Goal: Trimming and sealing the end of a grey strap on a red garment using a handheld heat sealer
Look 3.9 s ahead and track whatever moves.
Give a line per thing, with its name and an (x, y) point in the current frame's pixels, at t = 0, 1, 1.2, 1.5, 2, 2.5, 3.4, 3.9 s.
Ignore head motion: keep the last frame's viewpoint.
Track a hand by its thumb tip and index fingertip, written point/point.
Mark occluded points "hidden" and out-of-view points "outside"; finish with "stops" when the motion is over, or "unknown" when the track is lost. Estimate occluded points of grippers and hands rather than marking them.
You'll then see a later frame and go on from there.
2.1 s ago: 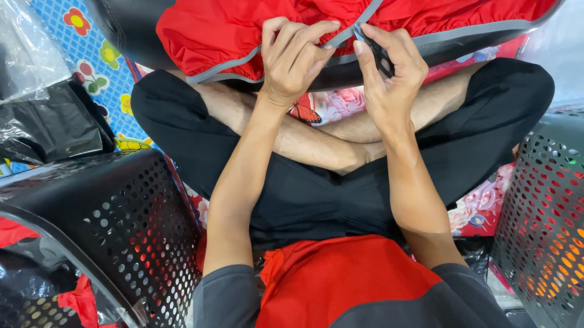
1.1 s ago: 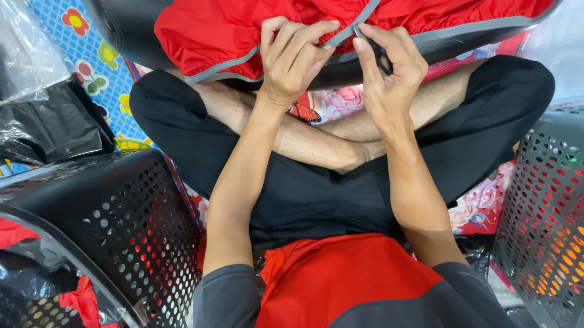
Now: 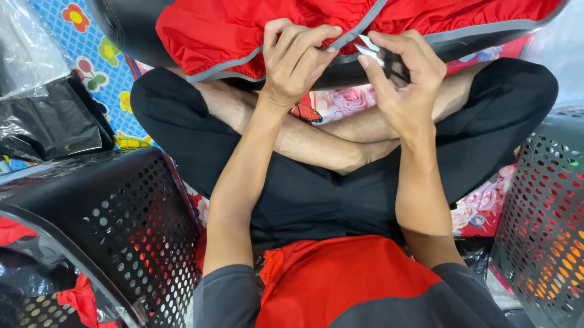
small black thread snips: (383, 59) (371, 60) stops
right hand: (362, 61)/(372, 38) (355, 55)/(365, 35) (353, 54)/(362, 38) stops

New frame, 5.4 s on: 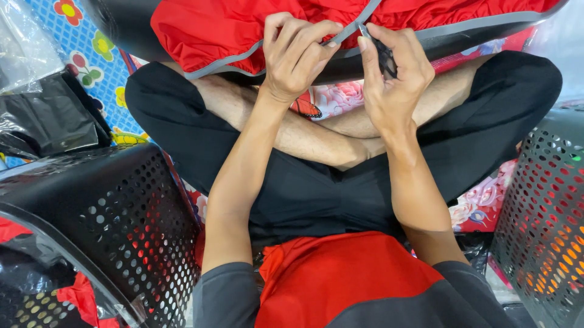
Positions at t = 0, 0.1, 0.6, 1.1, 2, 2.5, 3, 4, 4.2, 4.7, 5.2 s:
small black thread snips: (381, 50) (383, 52) (372, 56) (371, 55) (371, 55) (389, 52) (381, 86) (376, 55) stops
right hand: (360, 40)/(366, 28) (361, 41)/(369, 28) (353, 49)/(362, 33) (352, 48)/(360, 33) (351, 46)/(360, 32) (365, 46)/(372, 33) (363, 99)/(360, 81) (353, 51)/(361, 35) stops

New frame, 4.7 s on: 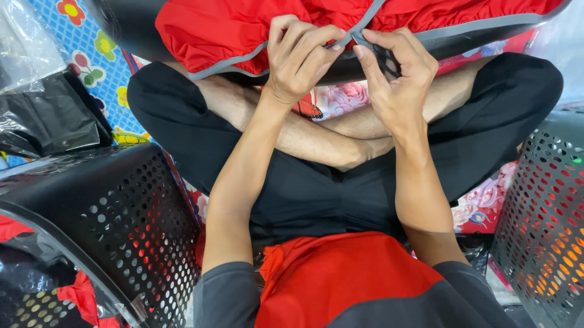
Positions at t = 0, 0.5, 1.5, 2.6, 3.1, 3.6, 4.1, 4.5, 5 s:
small black thread snips: (378, 55) (378, 55) (389, 85) (392, 53) (379, 55) (375, 55) (379, 54) stops
right hand: (356, 49)/(364, 36) (356, 49)/(363, 36) (374, 100)/(369, 77) (368, 56)/(387, 28) (356, 57)/(368, 39) (354, 56)/(365, 39) (358, 53)/(370, 38) stops

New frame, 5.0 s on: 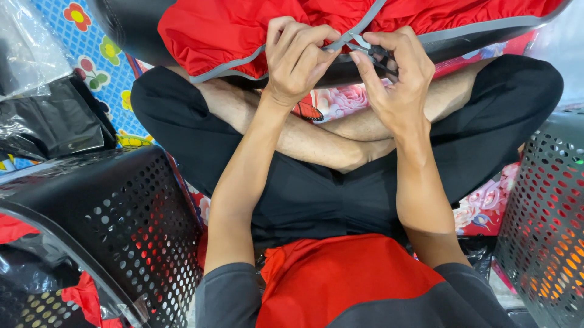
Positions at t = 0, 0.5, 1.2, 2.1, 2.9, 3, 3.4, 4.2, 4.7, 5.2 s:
small black thread snips: (375, 56) (372, 57) (365, 55) (367, 55) (366, 58) (365, 58) (365, 59) (380, 91) (411, 29) (401, 43)
left hand: (341, 37)/(327, 55) (340, 34)/(326, 55) (340, 33)/(326, 53) (337, 32)/(325, 53) (333, 34)/(325, 52) (332, 33)/(325, 52) (333, 34)/(325, 52) (338, 31)/(326, 49) (334, 32)/(324, 48) (336, 27)/(337, 22)
right hand: (354, 55)/(368, 39) (349, 52)/(366, 38) (348, 48)/(360, 37) (350, 49)/(360, 39) (347, 52)/(357, 41) (346, 51)/(356, 41) (346, 52)/(356, 42) (364, 108)/(357, 88) (403, 32)/(420, 18) (380, 41)/(403, 19)

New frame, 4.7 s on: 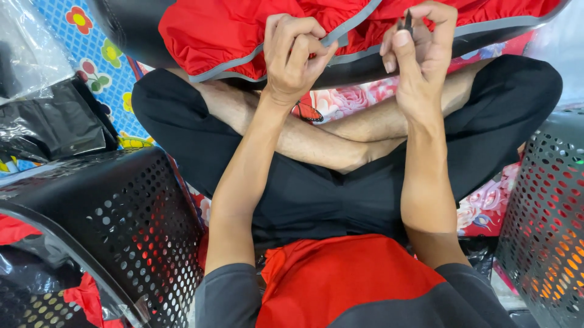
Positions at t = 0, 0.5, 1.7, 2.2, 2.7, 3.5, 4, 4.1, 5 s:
small black thread snips: (406, 29) (396, 43) (500, 197) (501, 191) (484, 167) (389, 72) (398, 75) (395, 74) (394, 70)
red fabric cover with grey trim and strap: (339, 18) (343, 17) (351, 18) (347, 20) (343, 22) (350, 17) (366, 23) stops
left hand: (331, 33)/(320, 49) (333, 29)/(333, 23) (317, 22)/(315, 3) unknown
right hand: (398, 32)/(414, 18) (376, 41)/(398, 19) (493, 186)/(518, 186) (492, 188)/(512, 186) (475, 155)/(499, 156) (364, 62)/(363, 69) stops

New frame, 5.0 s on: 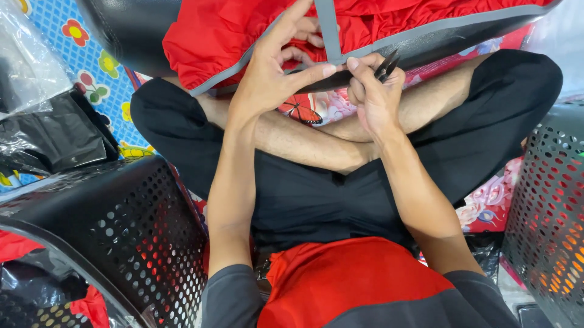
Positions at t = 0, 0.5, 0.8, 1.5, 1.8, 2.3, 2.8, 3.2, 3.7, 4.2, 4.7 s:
small black thread snips: (382, 69) (382, 70) (381, 75) (374, 79) (366, 81) stops
left hand: (330, 80)/(313, 2) (334, 48)/(309, 18) (330, 90)/(329, 64) (328, 72)/(336, 48) (327, 73)/(334, 48) (329, 72)/(334, 49) (332, 71)/(337, 46) stops
right hand: (356, 64)/(356, 71) (357, 65)/(357, 69) (363, 65)/(364, 70) (351, 80)/(366, 58) (344, 83)/(358, 60) (341, 79)/(350, 56) (342, 76)/(352, 54) (341, 76)/(350, 54) (342, 75)/(351, 55) stops

